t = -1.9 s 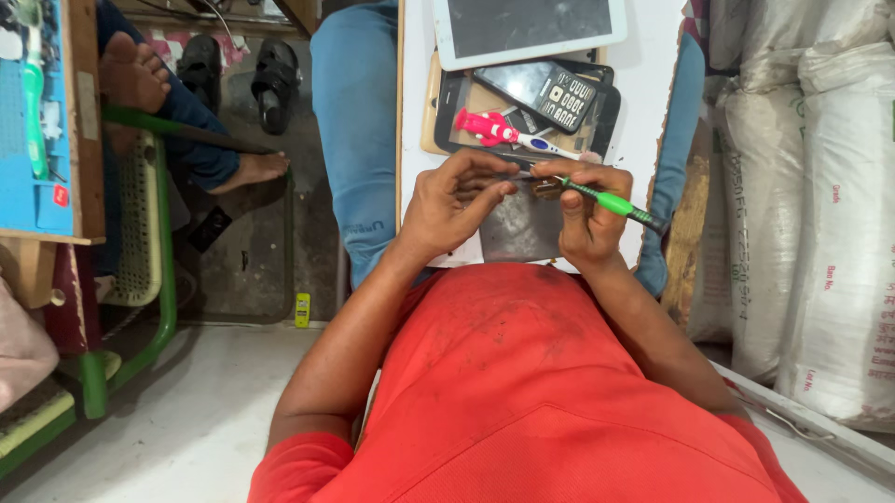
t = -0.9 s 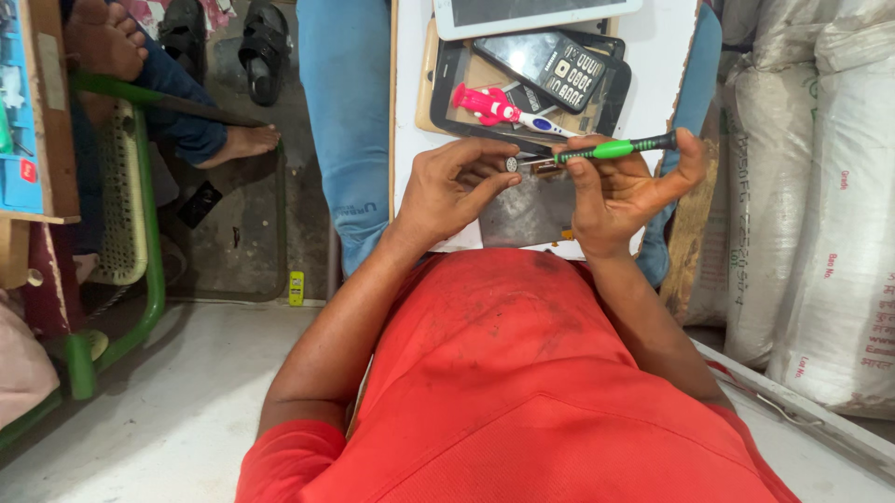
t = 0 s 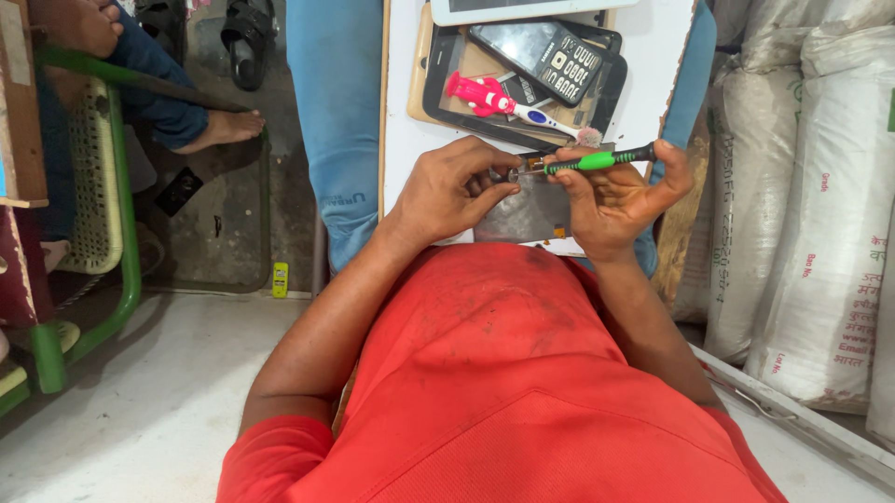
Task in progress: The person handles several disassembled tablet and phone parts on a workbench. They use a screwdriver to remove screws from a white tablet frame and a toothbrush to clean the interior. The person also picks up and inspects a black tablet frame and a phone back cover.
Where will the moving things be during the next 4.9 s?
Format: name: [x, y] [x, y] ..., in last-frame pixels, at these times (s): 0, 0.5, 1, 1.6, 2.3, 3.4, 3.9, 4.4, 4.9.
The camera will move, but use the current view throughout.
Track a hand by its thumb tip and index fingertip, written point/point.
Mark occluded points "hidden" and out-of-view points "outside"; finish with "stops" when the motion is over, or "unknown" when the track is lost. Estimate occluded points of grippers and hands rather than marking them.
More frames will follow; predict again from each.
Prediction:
green and black screwdriver: [593, 162] [599, 154] [607, 151] [533, 184] [523, 186] [539, 177] [536, 172] [546, 176] [553, 175]
small dark oval phone component: [513, 175] [512, 175] [509, 176] hidden hidden [500, 174] [498, 188] [495, 201] [493, 215]
left hand: [516, 190]/[517, 159] [516, 190]/[517, 162] [514, 190]/[516, 161] [506, 185]/[503, 168] [499, 184]/[492, 170] [505, 185]/[495, 164] [506, 185]/[499, 168] [504, 194]/[506, 172] [501, 182]/[493, 171]
right hand: [564, 169]/[646, 141] [572, 162]/[652, 134] [581, 164]/[667, 127] [512, 178]/[525, 168] [505, 179]/[514, 166] [517, 176]/[522, 163] [514, 173]/[518, 162] [521, 177]/[528, 173] [538, 180]/[526, 174]

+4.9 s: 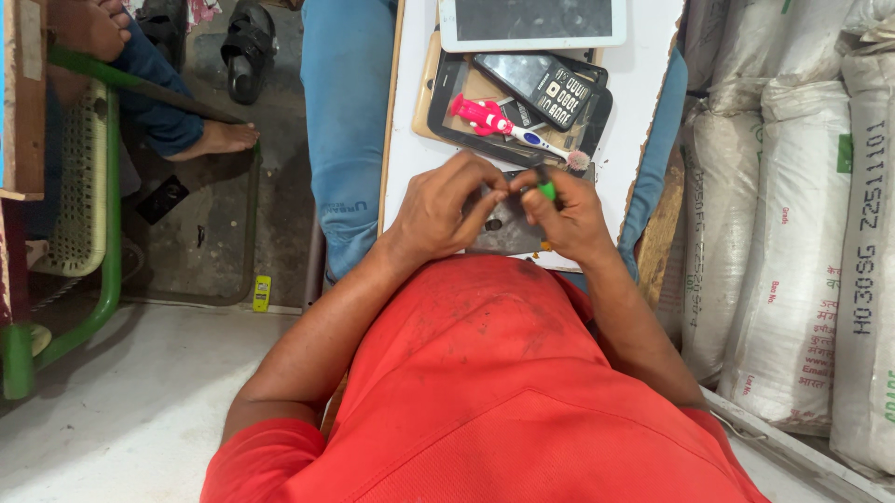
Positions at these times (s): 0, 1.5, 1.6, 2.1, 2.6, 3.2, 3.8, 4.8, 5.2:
green and black screwdriver: [547, 190] [576, 186] [581, 184] [535, 179] [543, 174] [560, 173] [560, 169] [538, 188] [535, 190]
left hand: [500, 193]/[493, 183] [470, 179]/[484, 167] [465, 176]/[481, 159] [453, 162]/[462, 141] [452, 172]/[462, 151] [473, 176]/[469, 163] [475, 179]/[470, 168] [466, 178]/[460, 172] [467, 177]/[462, 170]
right hand: [533, 194]/[521, 189] [564, 191]/[566, 172] [570, 187]/[575, 168] [525, 185]/[538, 165] [537, 180]/[549, 163] [556, 174]/[563, 158] [556, 170]/[564, 156] [528, 196]/[548, 177] [525, 199]/[548, 180]

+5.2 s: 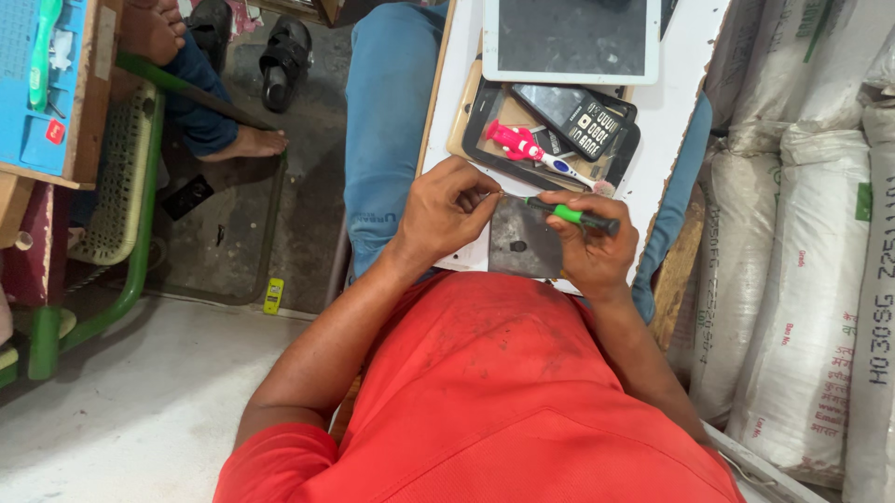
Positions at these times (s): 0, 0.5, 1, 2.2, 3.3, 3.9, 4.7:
green and black screwdriver: [564, 212] [635, 192] [583, 204] [589, 202] [615, 225] [606, 225] [591, 231]
left hand: [498, 195]/[494, 188] [493, 194]/[501, 180] [503, 203]/[513, 191] [497, 201]/[516, 190] [519, 210]/[521, 200] stops
right hand: [554, 221]/[577, 204] [630, 198]/[681, 166] [569, 209]/[628, 192] [579, 205]/[641, 189] [602, 222]/[675, 221] [588, 232]/[660, 235] [575, 234]/[642, 245]

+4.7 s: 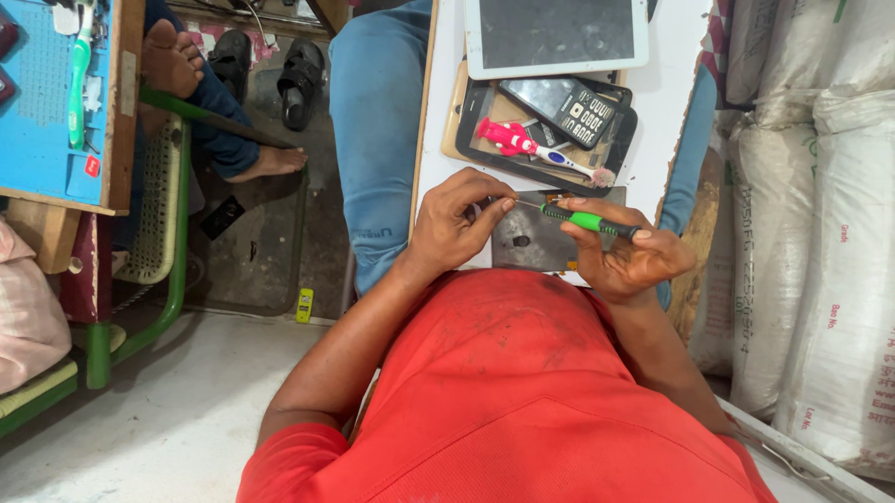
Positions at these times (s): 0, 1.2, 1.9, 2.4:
green and black screwdriver: [582, 219] [571, 209] [579, 200] [594, 194]
left hand: [509, 202]/[510, 194] [495, 189]/[502, 177] [492, 196]/[504, 181] [509, 212]/[512, 189]
right hand: [568, 223]/[632, 230] [561, 213]/[617, 210] [568, 205]/[626, 197] [586, 199]/[652, 187]

